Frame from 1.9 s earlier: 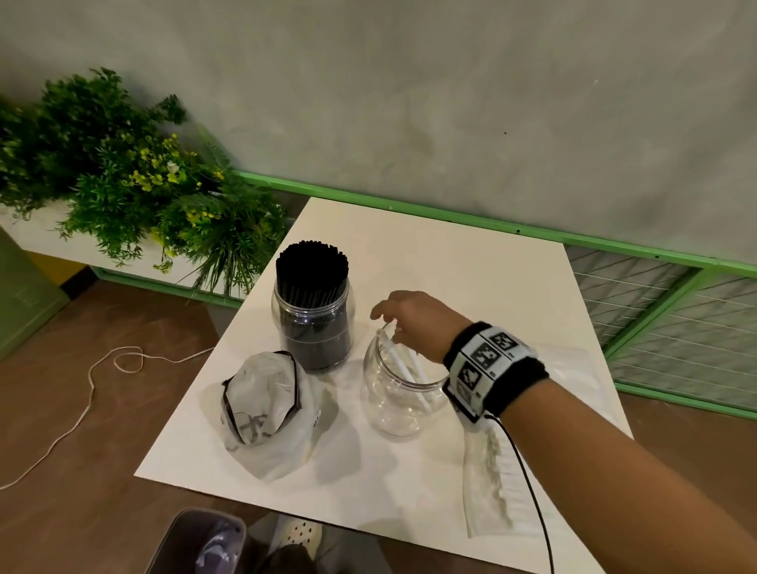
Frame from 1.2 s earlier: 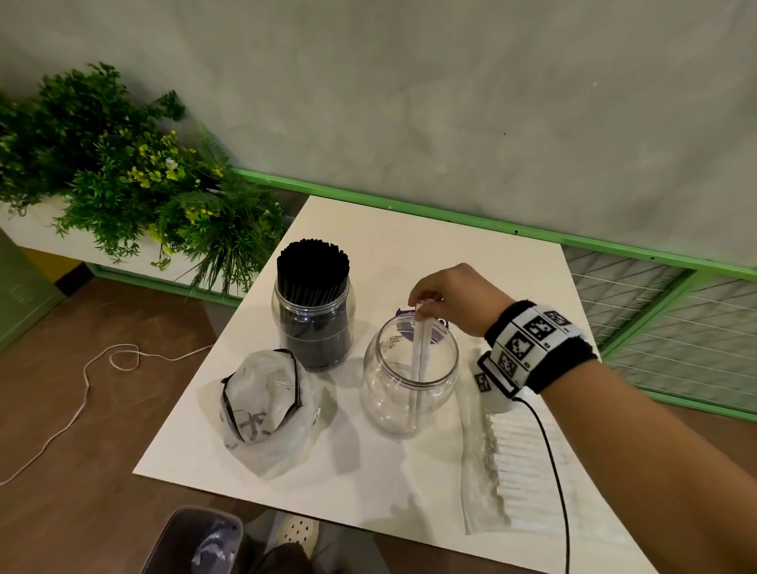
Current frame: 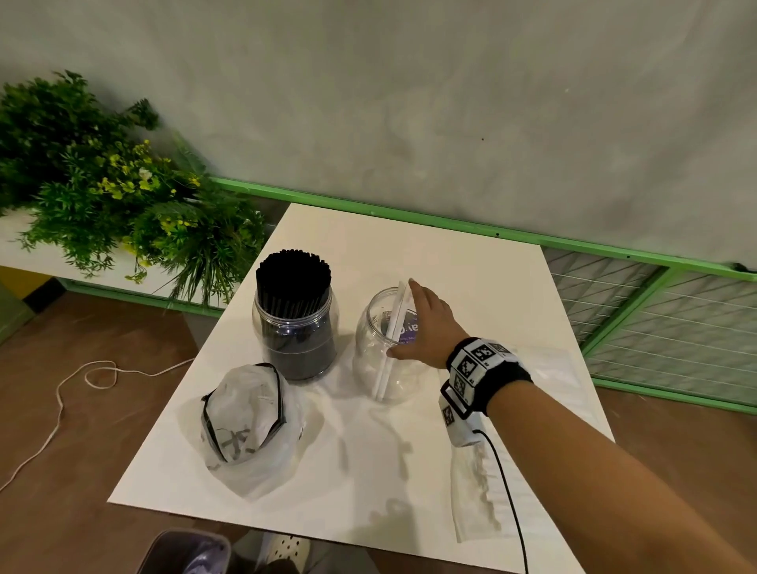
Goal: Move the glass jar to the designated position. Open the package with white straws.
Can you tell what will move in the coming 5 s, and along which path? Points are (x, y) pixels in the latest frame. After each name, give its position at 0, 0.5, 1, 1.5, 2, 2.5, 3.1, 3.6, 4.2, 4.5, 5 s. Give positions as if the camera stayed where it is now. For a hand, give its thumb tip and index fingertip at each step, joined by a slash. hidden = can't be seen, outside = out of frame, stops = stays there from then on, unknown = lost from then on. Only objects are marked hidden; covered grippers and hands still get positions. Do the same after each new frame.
clear glass jar with purple label: (410, 374) (432, 356) stops
clear plastic straw package: (503, 473) hidden hidden hidden (549, 432) (504, 439) (440, 373) (474, 360) (430, 368) (432, 371) (461, 380)
bundle of white straws: (511, 476) hidden hidden hidden (527, 417) (489, 449) (434, 388) (381, 384) (426, 384) (427, 385) (460, 390)

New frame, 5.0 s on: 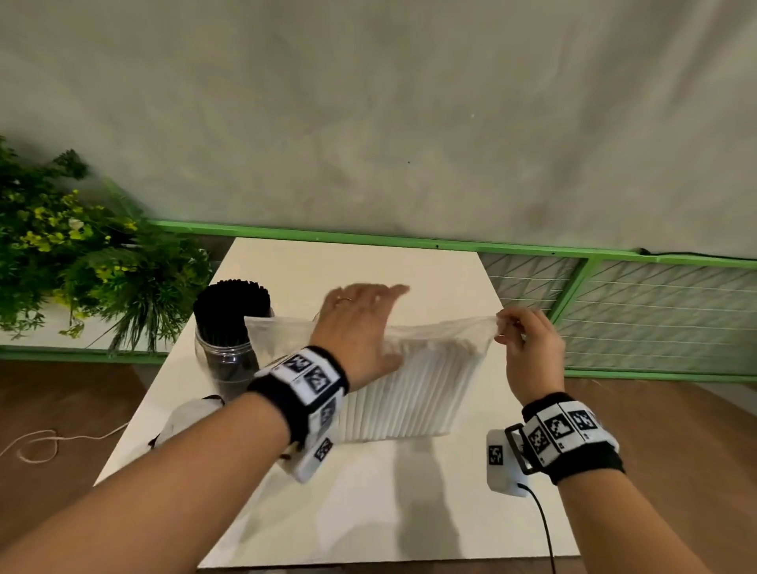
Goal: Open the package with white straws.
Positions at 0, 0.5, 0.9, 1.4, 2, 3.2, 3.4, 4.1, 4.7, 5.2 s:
clear plastic straw package: (396, 379) (392, 362) (393, 340) (379, 310) (374, 360) (375, 377) (377, 377) (374, 374) (378, 375) (384, 368)
bundle of white straws: (396, 388) (395, 370) (400, 344) (393, 303) (379, 357) (375, 377) (377, 377) (370, 392) (364, 426) (366, 417)
left hand: (401, 354)/(400, 283) (378, 334)/(370, 334) (354, 341)/(349, 317) (320, 324)/(312, 298) (325, 361)/(325, 359) (305, 373)/(304, 351) (311, 371)/(314, 351) (305, 328)/(317, 338) (293, 322)/(312, 312) (294, 315)/(302, 312)
right hand: (512, 324)/(500, 318) (512, 333)/(545, 317) (471, 322)/(472, 319) (454, 282)/(470, 269) (446, 327)/(457, 317) (458, 336)/(459, 331) (462, 332)/(460, 326) (483, 302)/(465, 299) (489, 300)/(474, 297) (500, 297)/(487, 292)

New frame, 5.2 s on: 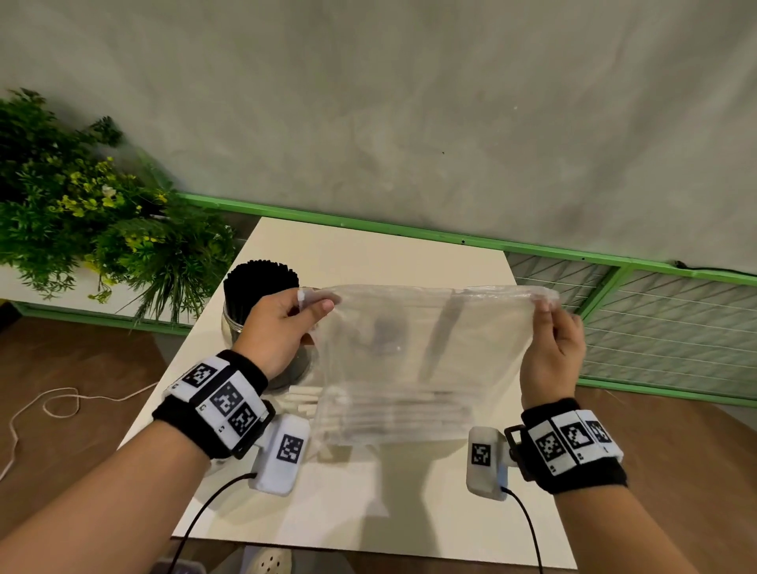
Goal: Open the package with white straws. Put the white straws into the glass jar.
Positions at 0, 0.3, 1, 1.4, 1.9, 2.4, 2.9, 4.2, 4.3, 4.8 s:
clear plastic straw package: (414, 365) (405, 361) (429, 360) (407, 386) (421, 363) (412, 378) (408, 389) (409, 391) (409, 392) (409, 401)
bundle of white straws: (393, 412) (381, 409) (376, 401) (373, 397) (386, 375) (383, 386) (382, 393) (381, 382) stops
left hand: (327, 302)/(337, 299) (314, 295)/(319, 292) (385, 323)/(385, 321) (363, 324)/(346, 284) (388, 385)/(367, 322) (367, 379)/(344, 313) (338, 357)/(347, 356) (394, 421)/(351, 329) (396, 423)/(348, 326) (385, 415)/(344, 327)
right hand: (542, 302)/(527, 296) (531, 301)/(519, 300) (350, 421)/(393, 335) (405, 373)/(409, 382) (450, 354)/(447, 345) (439, 376)/(440, 374) (441, 385)/(440, 387) (423, 393)/(424, 385) (415, 397)/(417, 379) (432, 386)/(421, 373)

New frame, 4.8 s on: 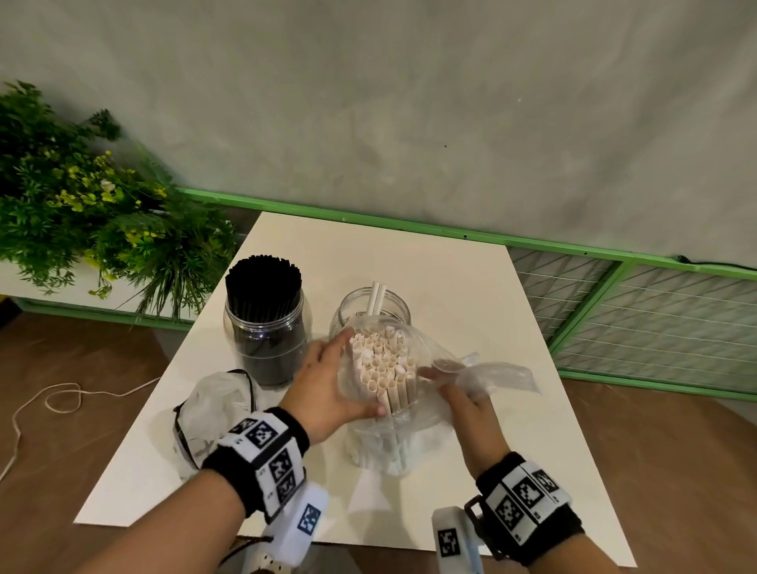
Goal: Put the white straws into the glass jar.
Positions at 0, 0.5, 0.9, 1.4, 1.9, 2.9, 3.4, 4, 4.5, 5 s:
clear plastic straw package: (414, 396) (414, 403) (407, 401) (400, 403) (387, 439) (396, 444) (392, 464) (385, 464) (385, 477) (393, 483)
bundle of white straws: (386, 382) (381, 393) (382, 390) (386, 385) (387, 387) (390, 396) (388, 402) (383, 391) (382, 397) (381, 401)
left hand: (389, 411)/(348, 323) (386, 393)/(360, 345) (381, 382)/(357, 344) (386, 406)/(364, 352) (369, 421)/(360, 362) (382, 450)/(352, 351) (392, 423)/(372, 397) (375, 390)/(359, 381) (387, 462)/(355, 395) (389, 461)/(385, 411)
right hand: (437, 382)/(425, 368) (442, 370)/(455, 365) (457, 368)/(536, 323) (450, 382)/(437, 337) (406, 403)/(408, 328) (410, 410)/(413, 354) (404, 469)/(408, 380) (408, 417)/(424, 404) (406, 454)/(416, 388) (381, 466)/(394, 396)

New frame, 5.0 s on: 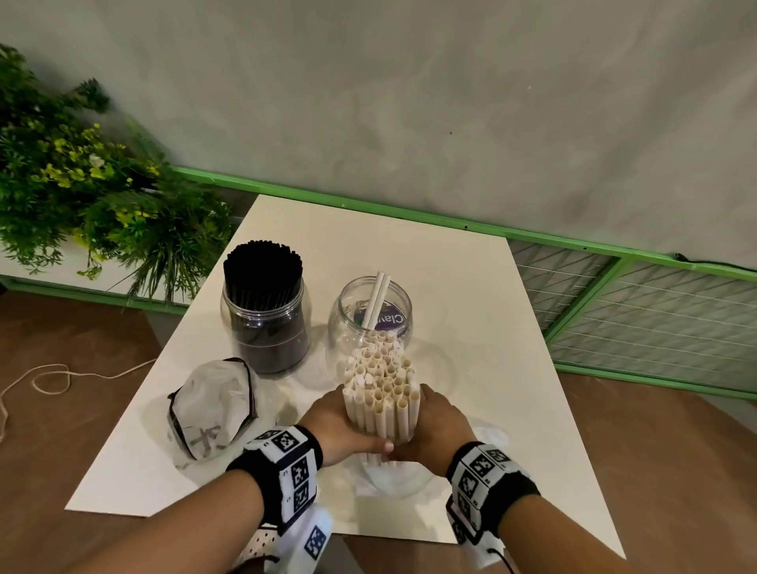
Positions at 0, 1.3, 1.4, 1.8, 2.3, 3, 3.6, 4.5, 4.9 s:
clear plastic straw package: (393, 476) (210, 472) (212, 461) (203, 429) (178, 466) (228, 454) (253, 452) (228, 467) (245, 470)
bundle of white straws: (382, 394) (201, 381) (211, 370) (237, 318) (180, 374) (257, 362) (290, 369) (288, 372) (285, 380)
left hand: (390, 455)/(386, 405) (201, 427)/(191, 395) (210, 419)/(202, 383) (219, 366)/(211, 321) (173, 416)/(172, 380) (238, 397)/(235, 368) (239, 392)/(254, 387) (256, 450)/(254, 364) (259, 439)/(259, 375)
right hand: (380, 459)/(394, 388) (212, 445)/(236, 362) (221, 431)/(246, 354) (229, 388)/(256, 321) (187, 430)/(215, 358) (248, 416)/(288, 352) (260, 425)/(299, 367) (250, 459)/(301, 365) (273, 449)/(303, 385)

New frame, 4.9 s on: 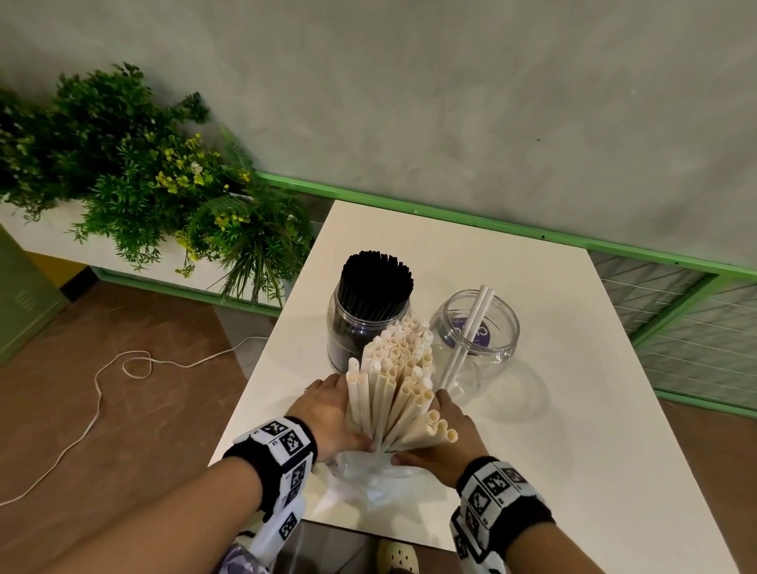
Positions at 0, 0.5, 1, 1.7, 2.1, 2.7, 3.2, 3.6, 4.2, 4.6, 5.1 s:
clear plastic straw package: (373, 479) (377, 460) (377, 460) (380, 453) (389, 461) (381, 467) (379, 470) (388, 471) (394, 466) (404, 459) (391, 461)
bundle of white straws: (396, 391) (395, 372) (403, 369) (406, 389) (412, 394) (411, 400) (403, 404) (405, 404) stops
left hand: (380, 449)/(366, 383) (381, 423)/(367, 366) (418, 401)/(416, 294) (434, 380)/(436, 366) (437, 382)/(436, 367) (441, 383)/(439, 368) (435, 381)/(433, 367) stops
right hand: (390, 459)/(412, 396) (381, 426)/(403, 357) (377, 402)/(407, 327) (391, 410)/(410, 356) (426, 435)/(434, 404) (421, 447)/(448, 399) (380, 484)/(434, 399) (425, 486)/(424, 425) (445, 466)/(432, 439) (456, 434)/(473, 462) (465, 461)/(456, 422)

